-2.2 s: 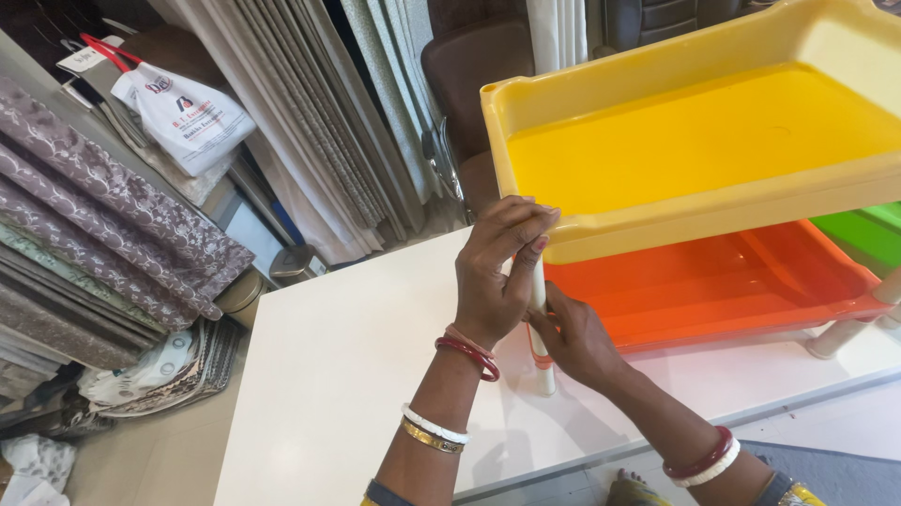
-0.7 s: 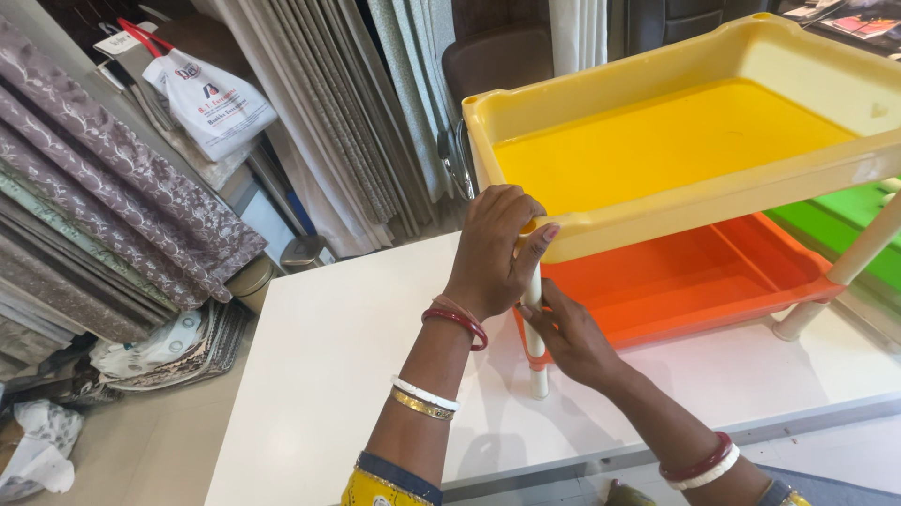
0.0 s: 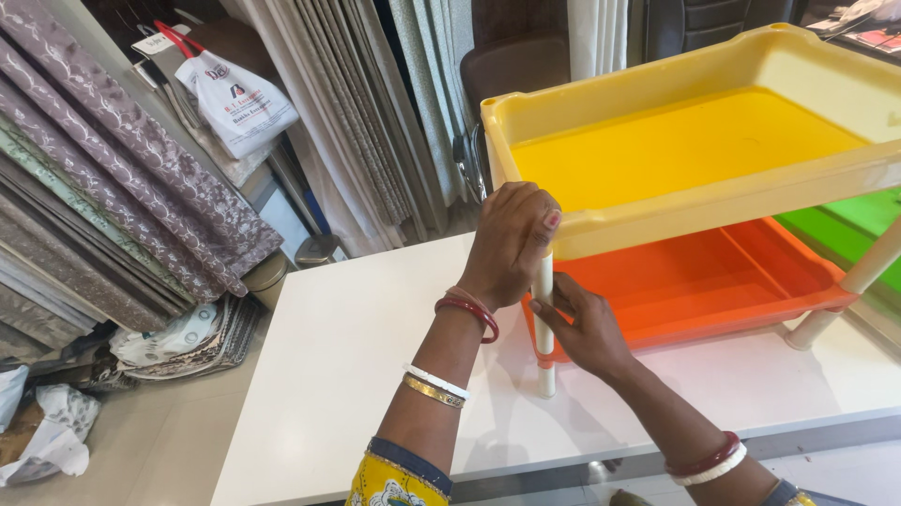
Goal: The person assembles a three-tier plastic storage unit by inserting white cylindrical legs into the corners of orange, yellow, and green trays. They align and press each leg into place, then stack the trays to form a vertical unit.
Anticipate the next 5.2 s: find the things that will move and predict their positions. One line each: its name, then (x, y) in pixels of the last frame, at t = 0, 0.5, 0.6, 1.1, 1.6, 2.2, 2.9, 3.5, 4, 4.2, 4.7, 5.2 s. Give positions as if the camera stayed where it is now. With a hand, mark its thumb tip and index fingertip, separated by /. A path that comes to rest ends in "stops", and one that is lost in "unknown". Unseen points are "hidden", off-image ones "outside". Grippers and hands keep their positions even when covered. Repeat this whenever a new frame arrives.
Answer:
yellow plastic tray: (690, 148) (689, 144) (687, 142) (684, 129) (677, 126) (602, 136) (615, 147) (592, 140) (605, 142) (605, 144) (597, 139) (592, 136)
white cylindrical leg: hidden hidden hidden hidden hidden (458, 165) (496, 168) stops
left hand: (553, 211)/(549, 224) (549, 212)/(548, 221) (549, 212)/(548, 221) (544, 211)/(548, 216) (544, 226)/(549, 213) (525, 233)/(519, 190) (510, 164)/(505, 155) (504, 153)/(523, 173) (492, 145)/(521, 172) (497, 147)/(518, 168) (493, 155)/(518, 180) (491, 152)/(518, 174)
right hand: (533, 302)/(542, 297) (536, 300)/(543, 294) (536, 298)/(545, 296) (542, 289)/(559, 257) (545, 270)/(556, 225) (536, 247)/(552, 203) (499, 162)/(496, 115) (500, 146)/(508, 118) (492, 146)/(499, 115) stops

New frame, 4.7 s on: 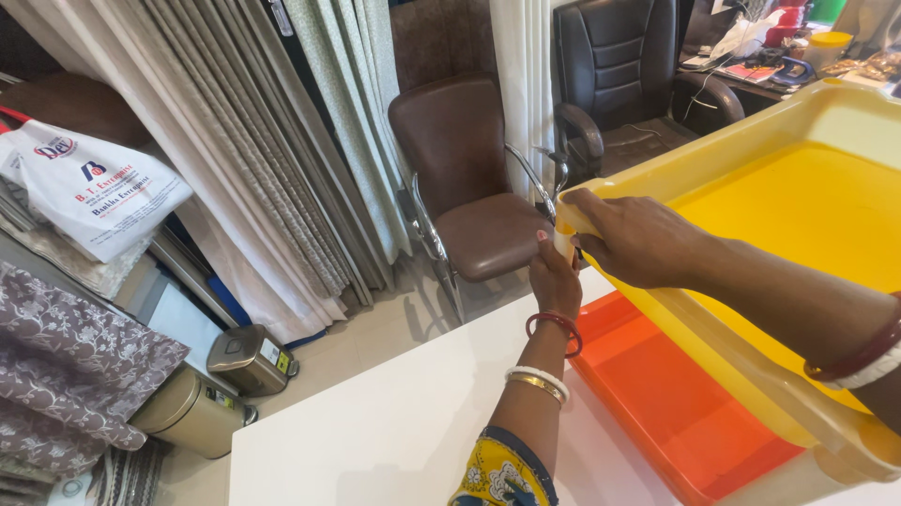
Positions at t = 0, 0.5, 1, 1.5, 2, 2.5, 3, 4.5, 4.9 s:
yellow plastic tray: (781, 232) (773, 228) (769, 228) (780, 228) (779, 231) (784, 230) (782, 229) (801, 224) (798, 231)
left hand: (542, 233)/(576, 261) (545, 232)/(579, 256) (561, 224)/(580, 247) (570, 229)/(561, 243) (571, 229)/(577, 251) (554, 235)/(567, 260) (539, 240)/(575, 258) (539, 230)/(571, 256) (564, 236)/(572, 253)

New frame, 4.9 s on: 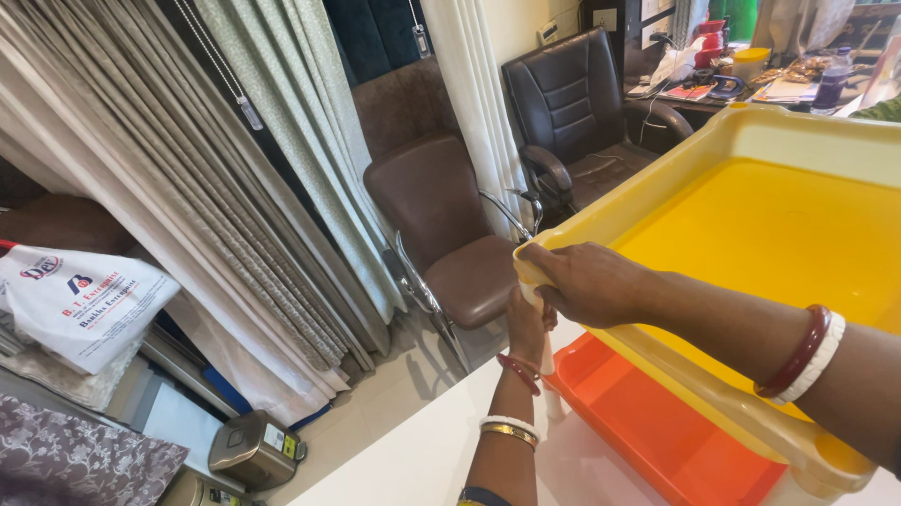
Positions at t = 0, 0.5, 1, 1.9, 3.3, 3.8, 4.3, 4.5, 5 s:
yellow plastic tray: (732, 250) (739, 248) (762, 263) (801, 301) (767, 265) (747, 265) (737, 263) (741, 263) (751, 260)
left hand: (533, 279)/(544, 294) (519, 302)/(534, 303) (532, 306)/(510, 274) (551, 292)/(530, 281) (526, 302)/(538, 300) (520, 294)/(542, 299) (539, 299)/(550, 308) (539, 298)/(551, 316) (532, 308)/(514, 296)
right hand: (540, 294)/(522, 255) (541, 289)/(525, 251) (601, 349)/(570, 289) (714, 394)/(658, 326) (609, 327)/(558, 269) (595, 324)/(566, 265) (603, 323)/(574, 263) (603, 322)/(575, 264) (617, 355)/(604, 291)

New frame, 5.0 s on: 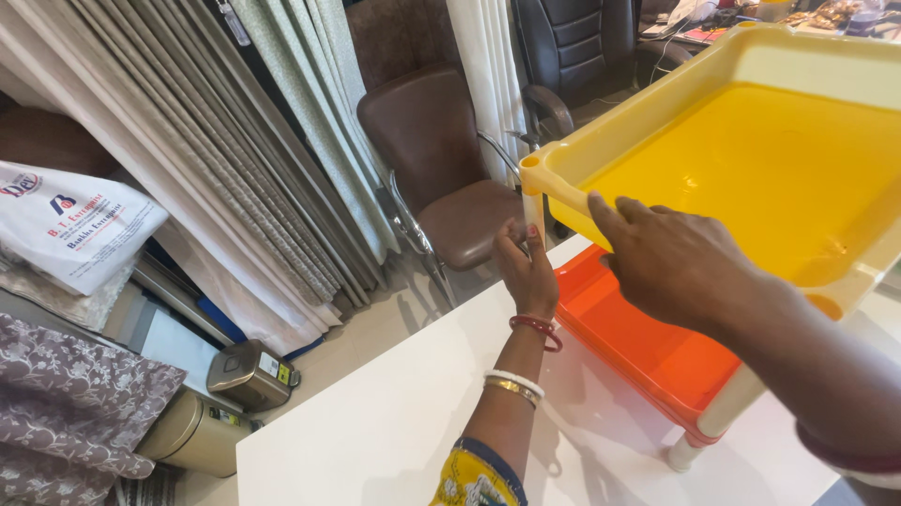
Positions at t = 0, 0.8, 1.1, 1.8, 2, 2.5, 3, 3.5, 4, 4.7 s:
yellow plastic tray: (746, 169) (839, 156) (789, 187) (864, 166) (850, 161) (796, 187) (793, 193) (791, 185) (802, 184) (782, 194)
white cylindrical leg: hidden hidden hidden hidden hidden (719, 162) (723, 161) (702, 165) stops
left hand: (531, 228)/(514, 221) (781, 327)/(791, 288) (631, 376)/(617, 346) outside outside (849, 117)/(761, 98) (828, 123)/(758, 86) (828, 123)/(756, 90) (835, 123)/(761, 80) (825, 127)/(755, 83)
right hand: (610, 261)/(603, 204) outside/(890, 155) outside outside/(857, 81) (855, 91)/(804, 77) (709, 153)/(693, 130) (709, 143)/(692, 132) (697, 156)/(683, 157) (701, 147)/(669, 170) (706, 119)/(657, 155)

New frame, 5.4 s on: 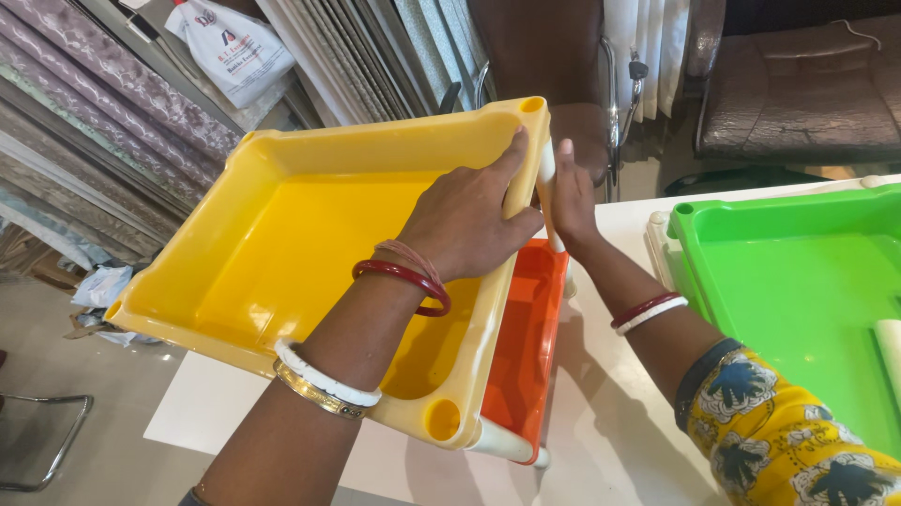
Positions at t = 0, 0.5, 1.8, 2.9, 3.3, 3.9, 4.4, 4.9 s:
yellow plastic tray: (338, 256) (334, 256) (335, 256) (333, 258) (321, 248) (338, 257) stops
white cylindrical leg: (891, 351) (891, 351) (891, 351) (891, 351) (891, 351) outside outside outside
left hand: (533, 217)/(515, 124) (535, 220)/(518, 126) (533, 217)/(519, 125) (535, 217)/(518, 126) (537, 209)/(515, 124) outside outside outside
right hand: (568, 145)/(529, 178) (554, 141)/(520, 159) (569, 138)/(536, 172) (551, 139)/(528, 145) (598, 222)/(600, 224) outside outside (881, 478)/outside

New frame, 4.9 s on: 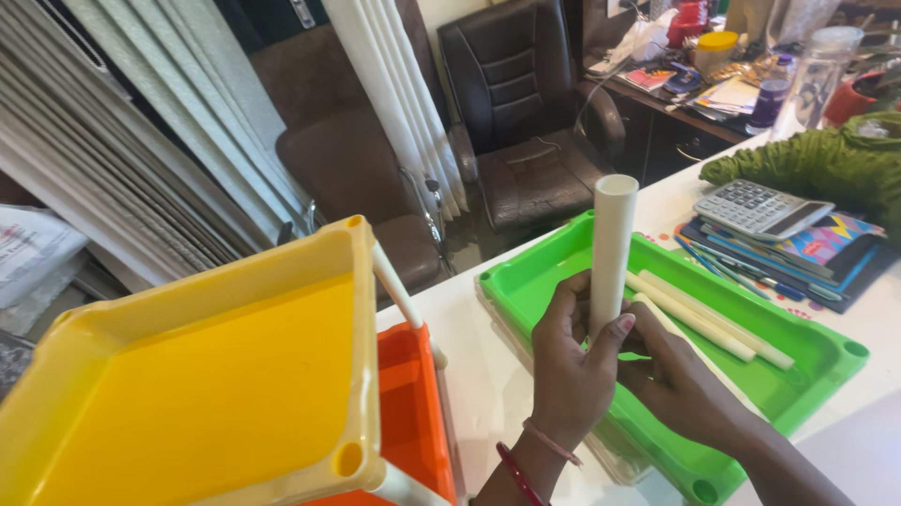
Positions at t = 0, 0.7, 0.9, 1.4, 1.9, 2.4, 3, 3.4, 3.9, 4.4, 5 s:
white cylindrical leg: (610, 260) outside outside (115, 417) (213, 410) (220, 413) (271, 361) (294, 335) (305, 331) (318, 318) (343, 312)
left hand: (629, 315)/(609, 278) (321, 359)/(264, 288) (312, 369)/(283, 302) (337, 391)/(313, 325) (362, 391)/(317, 346) (342, 421)/(332, 357) (359, 418)/(346, 362) (369, 409)/(345, 384) (375, 417)/(356, 383) (379, 417)/(362, 384) (352, 477)/(306, 418)
right hand: (615, 368)/(604, 306) (382, 400)/(344, 360) (372, 401)/(346, 356) (384, 412)/(369, 362) (391, 417)/(371, 374) (363, 445)/(349, 386) (390, 416)/(390, 371) (399, 406)/(396, 361) (396, 412)/(389, 378) (405, 413)/(390, 381) (403, 450)/(412, 360)

